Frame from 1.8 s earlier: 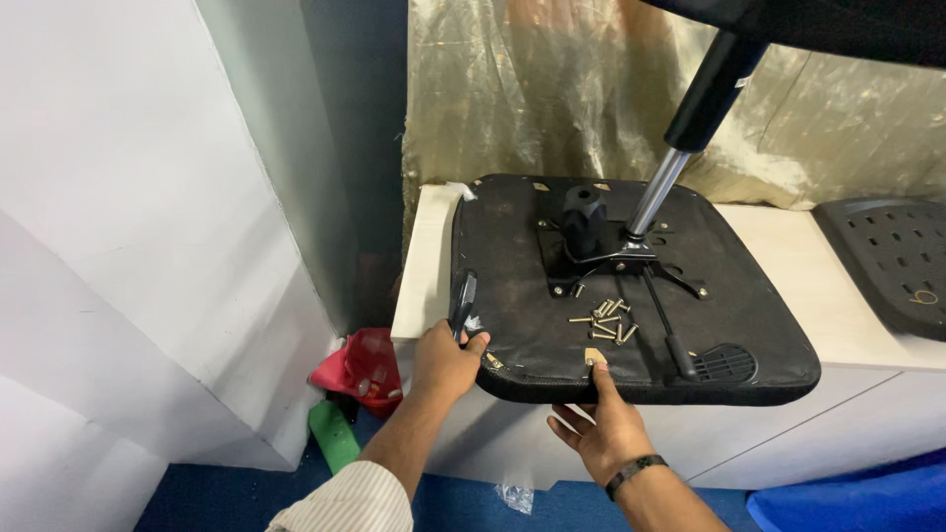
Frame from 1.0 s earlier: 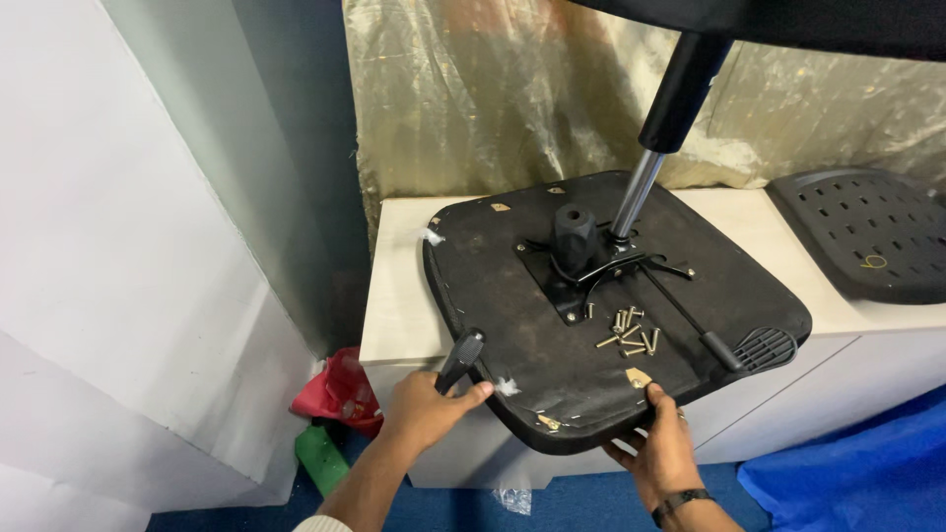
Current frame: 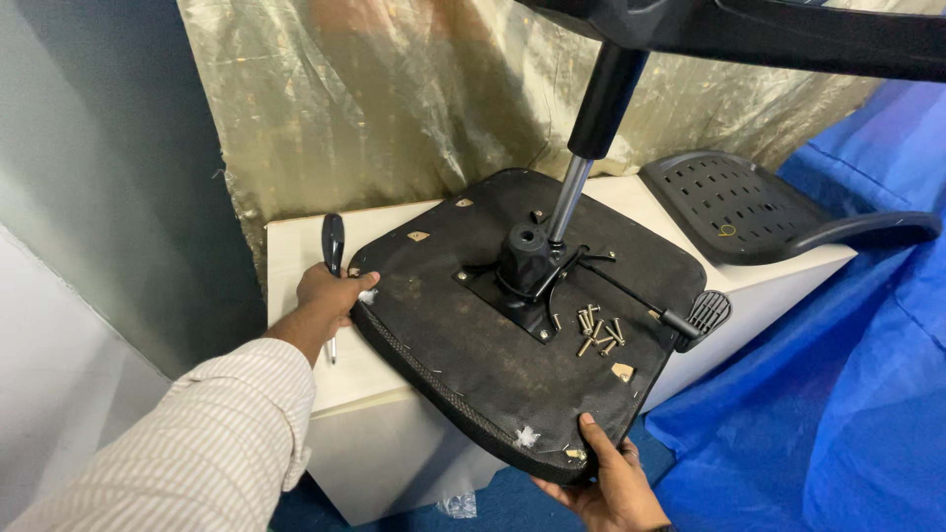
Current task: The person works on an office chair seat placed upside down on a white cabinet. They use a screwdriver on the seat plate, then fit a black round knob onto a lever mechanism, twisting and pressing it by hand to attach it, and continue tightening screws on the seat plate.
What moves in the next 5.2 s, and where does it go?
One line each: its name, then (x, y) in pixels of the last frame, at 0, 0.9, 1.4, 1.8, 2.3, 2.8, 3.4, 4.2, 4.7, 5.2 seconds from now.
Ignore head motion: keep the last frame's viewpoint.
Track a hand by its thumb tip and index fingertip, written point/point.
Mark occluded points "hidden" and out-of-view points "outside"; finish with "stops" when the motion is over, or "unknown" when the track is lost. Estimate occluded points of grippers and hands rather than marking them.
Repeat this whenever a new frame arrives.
black office chair seat with gas lift and star base: (529, 303) (539, 298) (557, 281) (550, 292) (564, 304) (570, 305) (526, 302) (559, 290) (542, 281) (536, 278)
black-handled screwdriver: (333, 266) (351, 395) (419, 431) (485, 477) (397, 415) (421, 415) (506, 471) (403, 438) (434, 446) (436, 451)
left hand: (374, 277)/(350, 283) (403, 376)/(387, 390) (470, 403)/(448, 417) (542, 443)/(521, 459) (432, 379)/(412, 396) (468, 381)/(453, 397) (533, 416)/(519, 460) (441, 377)/(423, 409) (477, 386)/(462, 422) (477, 391)/(450, 429)
right hand: (584, 417)/(592, 432) (659, 366)/(663, 365) (660, 317)/(686, 318) (649, 287)/(660, 284) (609, 388)/(603, 390) (630, 389)/(621, 394) (645, 319)/(636, 336) (661, 318)/(664, 305) (646, 292)/(658, 277) (636, 268)/(638, 269)

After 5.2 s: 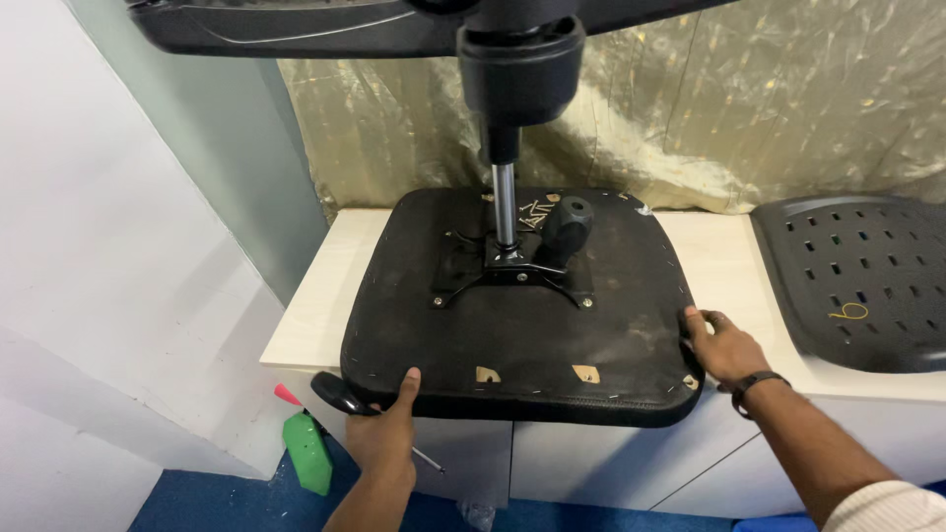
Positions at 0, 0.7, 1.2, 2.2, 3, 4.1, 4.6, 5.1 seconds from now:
black-handled screwdriver: (361, 409) (402, 340) (400, 335) (607, 319) (650, 282) (754, 297) stops
small metal screw: hidden hidden hidden (699, 361) (716, 367) (680, 372) (703, 380) (703, 380)
left hand: (418, 374)/(390, 398) (452, 354)/(405, 366) (450, 347)/(402, 361) (615, 326)/(622, 340) (672, 290)/(654, 290) (682, 382)/(675, 367) (735, 356)/(696, 323) (760, 326)/(742, 288)
right hand: (690, 311)/(709, 314) (587, 247)/(588, 231) (567, 238)/(553, 227) (684, 368)/(677, 359) (688, 376)/(674, 351) (760, 288)/(771, 241) (726, 292)/(786, 255) (734, 290)/(776, 269)

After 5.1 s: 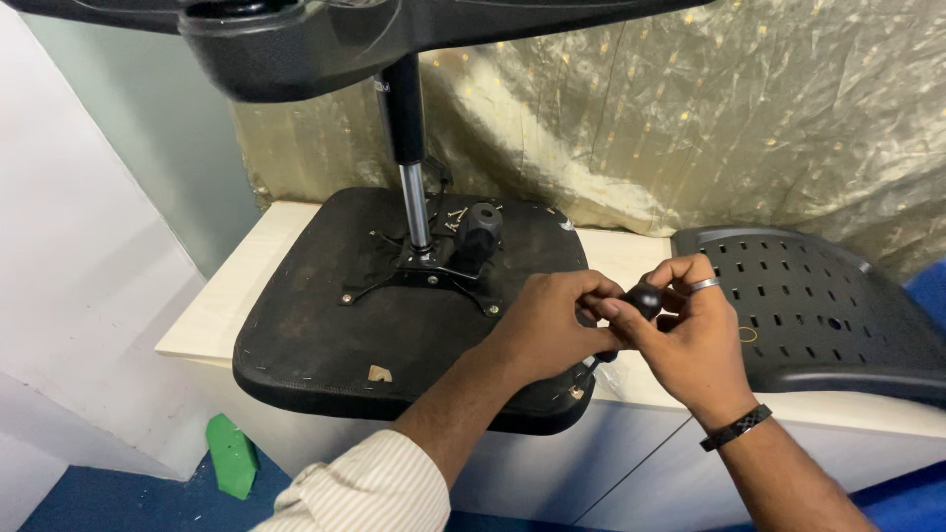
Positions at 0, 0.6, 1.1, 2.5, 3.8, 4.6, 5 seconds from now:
black-handled screwdriver: (628, 315) (614, 303) (626, 297) (619, 294) (612, 305) (630, 303) (621, 305)
left hand: (627, 338)/(619, 303) (625, 331)/(618, 298) (637, 332)/(625, 282) (641, 318)/(623, 266) (630, 329)/(622, 295) (634, 338)/(624, 288) (631, 337)/(620, 283)
right hand: (613, 304)/(653, 287) (634, 300)/(638, 250) (625, 303)/(625, 264) (624, 281)/(628, 275) (629, 301)/(611, 278) (619, 305)/(623, 266) (613, 309)/(609, 276)

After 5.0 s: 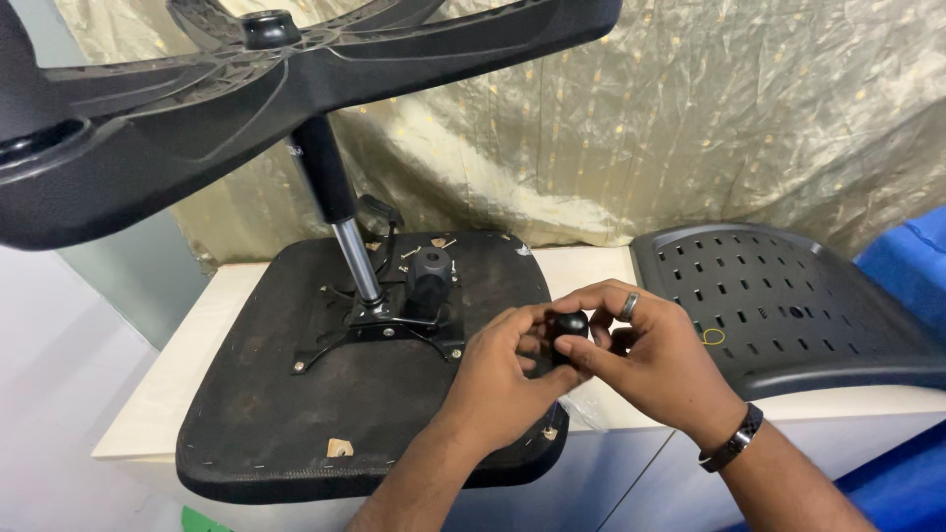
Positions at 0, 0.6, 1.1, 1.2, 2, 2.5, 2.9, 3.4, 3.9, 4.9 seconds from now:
black-handled screwdriver: (568, 337) (566, 340) (573, 333) (571, 330) (548, 345) (541, 333) (546, 335) (551, 345) (557, 329) (564, 331)
left hand: (581, 371)/(564, 313) (581, 370)/(560, 318) (575, 359)/(559, 311) (573, 355)/(561, 311) (566, 374)/(543, 299) (550, 360)/(533, 290) (559, 364)/(553, 315) (567, 385)/(553, 374) (569, 354)/(565, 323) (576, 365)/(561, 310)
right hand: (560, 343)/(551, 308) (571, 344)/(556, 313) (564, 339)/(562, 305) (573, 334)/(561, 298) (559, 353)/(540, 314) (535, 341)/(533, 303) (553, 340)/(535, 300) (561, 343)/(544, 306) (553, 327)/(547, 298) (553, 336)/(553, 308)

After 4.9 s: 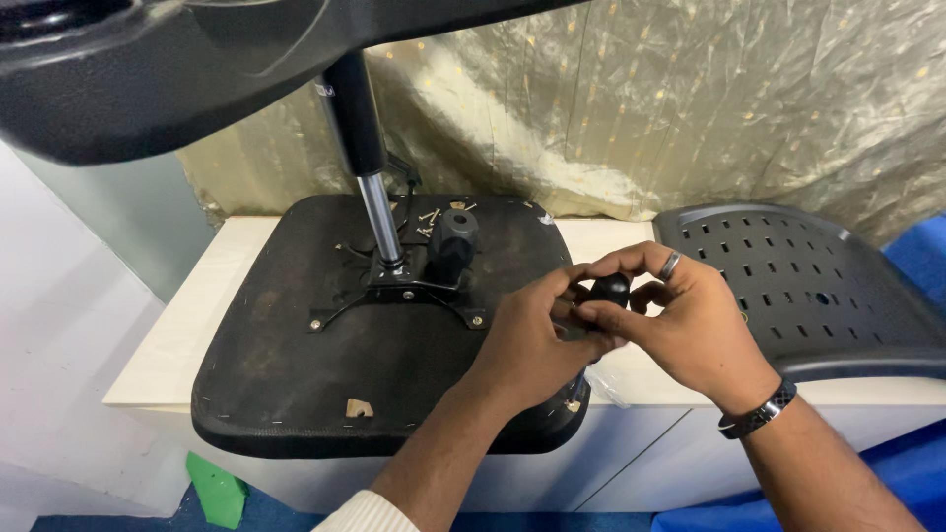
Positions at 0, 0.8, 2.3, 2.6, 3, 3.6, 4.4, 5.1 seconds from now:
left hand: (616, 339)/(601, 282) (606, 339)/(593, 286) (611, 351)/(599, 295) (615, 355)/(593, 289) (615, 351)/(597, 303) (624, 367)/(600, 321) (589, 348)/(573, 274) (600, 348)/(584, 276)
right hand: (592, 308)/(592, 279) (604, 316)/(605, 276) (602, 322)/(594, 278) (594, 323)/(601, 289) (614, 320)/(601, 275) (607, 322)/(599, 290) (575, 322)/(580, 269) (598, 317)/(592, 259)

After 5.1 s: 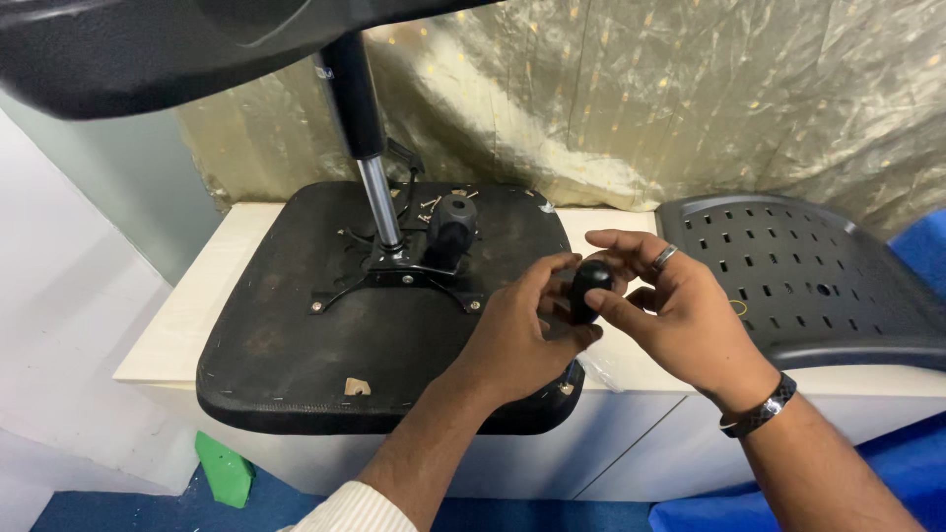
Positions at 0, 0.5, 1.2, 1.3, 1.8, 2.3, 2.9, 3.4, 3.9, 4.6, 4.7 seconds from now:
black-handled screwdriver: (588, 296) (611, 300) (615, 296) (618, 296) (627, 305) (599, 294) (419, 316) (421, 310) (422, 312) (408, 319) (405, 315)
small metal screw: hidden hidden hidden hidden hidden hidden hidden hidden hidden (513, 301) (502, 332)
left hand: (594, 333)/(581, 263) (607, 337)/(599, 268) (621, 330)/(612, 304) (621, 336)/(608, 301) (623, 344)/(617, 294) (611, 329)/(607, 307) (442, 299)/(438, 317) (443, 308)/(433, 314) (441, 308)/(432, 310) (417, 292)/(427, 311) (409, 289)/(423, 307)
right hand: (593, 302)/(589, 245) (596, 310)/(601, 273) (609, 300)/(609, 265) (605, 309)/(615, 277) (600, 310)/(628, 280) (601, 304)/(614, 270) (532, 284)/(536, 276) (491, 261)/(486, 220) (498, 262)/(492, 236) (528, 303)/(522, 301) (517, 326)/(509, 326)

